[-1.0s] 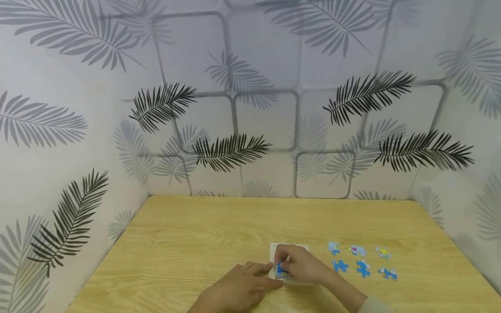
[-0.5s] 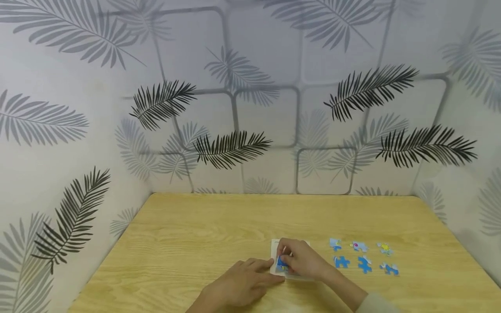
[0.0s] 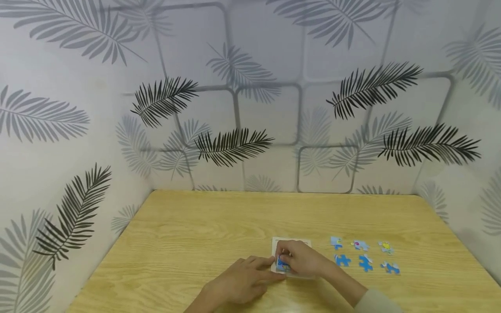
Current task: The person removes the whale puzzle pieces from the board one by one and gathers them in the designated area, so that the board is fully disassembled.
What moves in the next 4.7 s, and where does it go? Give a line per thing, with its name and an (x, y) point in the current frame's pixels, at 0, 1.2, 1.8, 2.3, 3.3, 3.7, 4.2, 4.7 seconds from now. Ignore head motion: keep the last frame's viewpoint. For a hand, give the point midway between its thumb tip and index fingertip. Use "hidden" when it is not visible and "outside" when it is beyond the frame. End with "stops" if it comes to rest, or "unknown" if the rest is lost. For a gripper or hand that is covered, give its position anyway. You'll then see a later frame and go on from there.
blue whale puzzle corner piece: (282, 263) (315, 263) (345, 279) (347, 281) stops
dark blue whale puzzle edge piece: hidden (292, 264) (292, 264) (292, 264) (292, 265) (292, 262) (295, 259) (326, 261)
right hand: (278, 250) (309, 248) (334, 264) (335, 266) (288, 258) (287, 258) (290, 252) (319, 249)

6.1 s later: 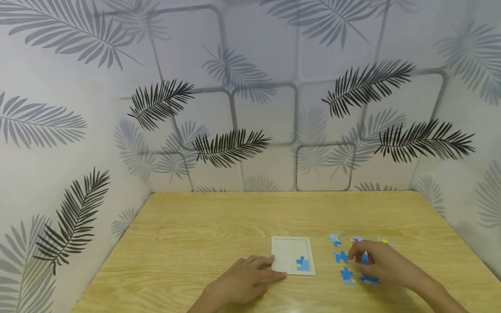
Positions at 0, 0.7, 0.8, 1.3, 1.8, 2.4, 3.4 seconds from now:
light blue whale puzzle corner piece: (303, 264) (303, 264) (301, 264) (302, 261) (311, 256) (358, 255) (395, 279)
right hand: (344, 256) (299, 253) (297, 257) (296, 258) (306, 246) (347, 245) (381, 263)

